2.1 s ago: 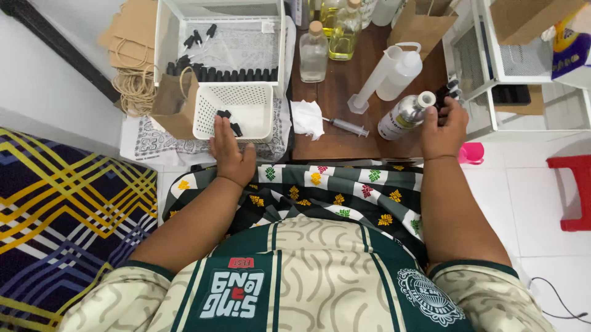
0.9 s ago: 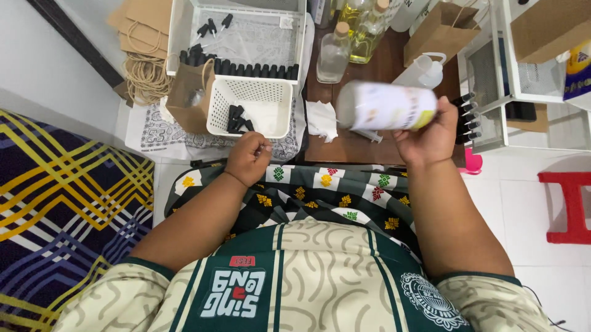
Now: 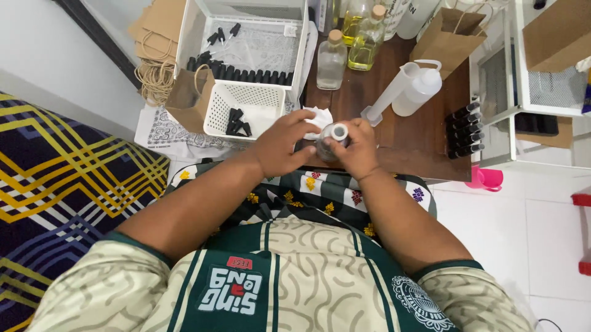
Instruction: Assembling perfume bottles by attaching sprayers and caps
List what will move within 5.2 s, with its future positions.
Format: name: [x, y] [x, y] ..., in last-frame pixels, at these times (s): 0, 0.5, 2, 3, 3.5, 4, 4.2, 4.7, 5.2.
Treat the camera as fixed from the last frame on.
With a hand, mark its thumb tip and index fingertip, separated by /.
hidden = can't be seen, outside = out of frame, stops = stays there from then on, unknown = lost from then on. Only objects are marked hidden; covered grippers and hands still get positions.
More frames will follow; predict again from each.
small white bottle cap: [340, 132] hidden [340, 130] [336, 130] [335, 129] [381, 109] [403, 131] [393, 140] hidden
left hand: [314, 151]/[321, 132] [339, 152]/[340, 136] [351, 136]/[329, 126] [330, 144]/[322, 126] [182, 141]/[207, 135] [184, 140]/[212, 133] [184, 142]/[213, 135] [184, 139]/[215, 132] [185, 133]/[217, 127]
right hand: [326, 139]/[335, 124] [329, 157]/[337, 127] [333, 153]/[340, 120] [334, 141]/[333, 131] [329, 137]/[336, 130] [386, 112]/[387, 111] [407, 128]/[409, 126] [399, 132]/[398, 134] [358, 142]/[371, 135]

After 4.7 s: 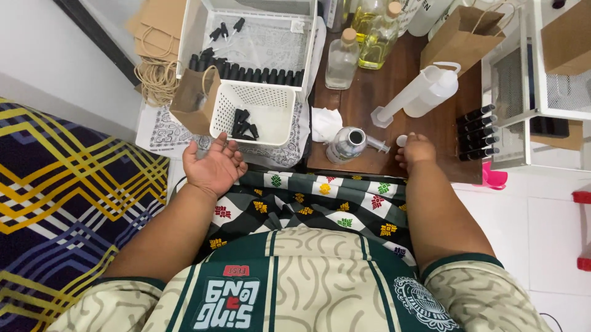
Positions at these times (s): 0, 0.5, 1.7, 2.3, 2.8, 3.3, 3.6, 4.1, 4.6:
clear plastic syringe with tube: [377, 144] [375, 142] [404, 132] [361, 134] [349, 139] [355, 142] [355, 144] [356, 144] [359, 139]
left hand: [192, 143]/[224, 136] [194, 138]/[226, 130] [197, 144]/[227, 137] [248, 146]/[265, 138] [355, 152]/[357, 134] [361, 143]/[356, 134] [362, 140]/[353, 137] [365, 139]/[357, 139] [368, 140]/[360, 140]
right hand: [410, 133]/[408, 136] [370, 145]/[382, 137] [405, 134]/[427, 121] [356, 138]/[362, 124] [351, 144]/[352, 130] [354, 140]/[351, 136] [351, 140]/[351, 141] [351, 142]/[354, 140] [353, 141]/[356, 140]

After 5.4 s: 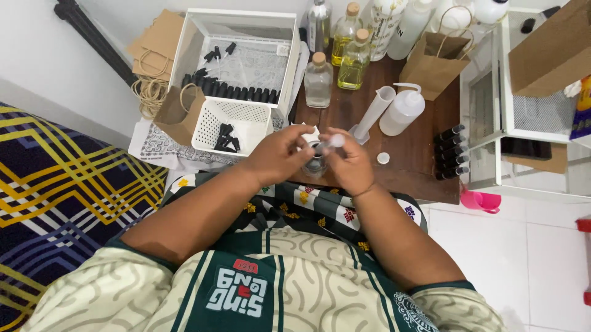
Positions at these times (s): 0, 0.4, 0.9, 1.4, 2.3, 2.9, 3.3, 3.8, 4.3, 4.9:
small white bottle cap: [383, 158] [383, 158] [383, 158] [383, 158] [383, 158] [383, 158] [383, 158] [382, 158] [381, 158] [361, 155]
clear plastic syringe with tube: [331, 144] [366, 137] [429, 120] [407, 104] [426, 99] [410, 98] [344, 116] [343, 140] [340, 154] [340, 154]
left hand: [310, 151]/[314, 130] [221, 156]/[248, 157] [220, 155]/[246, 160] [209, 154]/[235, 157] [204, 154]/[230, 157] [202, 156]/[229, 158] [202, 156]/[232, 156] [205, 155]/[234, 157] [207, 155]/[233, 159] [216, 153]/[244, 161]
right hand: [324, 149]/[323, 138] [389, 137]/[390, 119] [549, 144]/[502, 123] [503, 113]/[482, 100] [525, 106]/[505, 102] [509, 109]/[497, 102] [400, 110]/[392, 112] [377, 136]/[369, 139] [387, 147]/[392, 146] [384, 160]/[390, 160]

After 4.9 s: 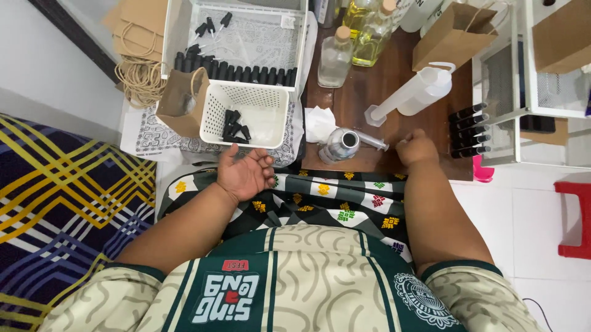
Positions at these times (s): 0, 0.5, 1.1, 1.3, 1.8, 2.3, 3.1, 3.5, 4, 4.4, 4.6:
small white bottle cap: [388, 139] [374, 139] [363, 138] [359, 138] [350, 137] [360, 133] [354, 138] [351, 139] [350, 135] stops
left hand: [232, 146]/[264, 153] [243, 146]/[277, 154] [236, 146]/[271, 152] [233, 145]/[268, 150] [230, 144]/[266, 148] [229, 145]/[265, 148] [229, 146]/[265, 148] [229, 146]/[264, 148] [228, 146]/[263, 148] [252, 158]/[272, 157] [290, 167]/[295, 157]
right hand: [403, 142]/[407, 141] [377, 143]/[369, 131] [354, 148]/[342, 139] [350, 147]/[341, 140] [348, 144]/[344, 127] [351, 140]/[354, 123] [348, 148]/[353, 126] [343, 151]/[348, 126] [342, 144]/[347, 127] stops

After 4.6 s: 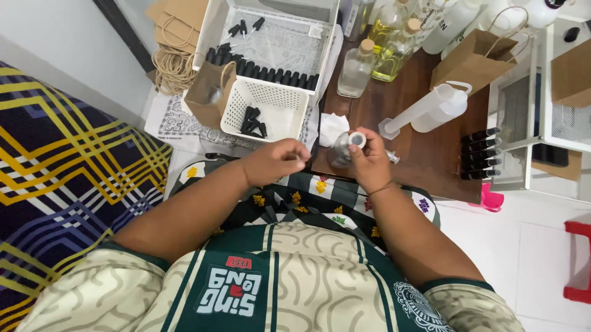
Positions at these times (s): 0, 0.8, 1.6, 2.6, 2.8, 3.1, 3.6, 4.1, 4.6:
left hand: [300, 162]/[306, 154] [352, 156]/[355, 134] [357, 161]/[356, 136] [362, 150]/[353, 139] [351, 144]/[350, 131] [356, 146]/[349, 134] [358, 145]/[352, 139] [339, 168]/[337, 148] [236, 149]/[264, 150]
right hand: [352, 145]/[361, 131] [348, 155]/[361, 136] [354, 150]/[360, 133] [347, 157]/[353, 133] [353, 151]/[356, 132] [350, 152]/[349, 132] [346, 152]/[356, 136] [348, 151]/[355, 131] [349, 144]/[356, 128]

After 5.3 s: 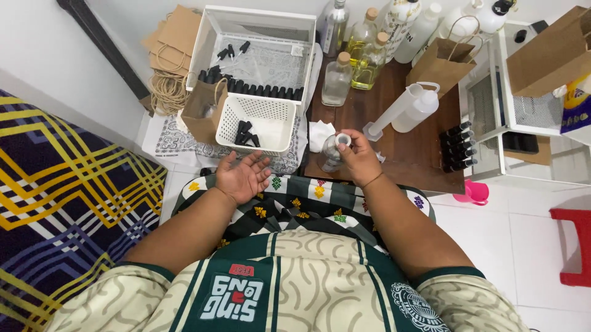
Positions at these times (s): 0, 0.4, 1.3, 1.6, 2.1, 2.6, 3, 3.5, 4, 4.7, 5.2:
white squeeze bottle with bent spout: [416, 111] [416, 111] [425, 103] [448, 101] [499, 82] [518, 74] [519, 71] [528, 59] [525, 56] [535, 59] [532, 66]
left hand: [232, 153]/[260, 152] [229, 152]/[258, 152] [233, 148]/[257, 152] [233, 148]/[255, 154] [234, 148]/[251, 156] [228, 150]/[247, 155] [228, 150]/[250, 152] stops
right hand: [340, 145]/[345, 132] [422, 132]/[406, 127] [393, 113]/[432, 101] [422, 106]/[460, 96] [480, 92]/[526, 67] [487, 90]/[525, 55] [491, 85]/[521, 56] [509, 63]/[539, 37] [513, 60]/[533, 37] [510, 69]/[547, 44] [514, 73]/[541, 55]

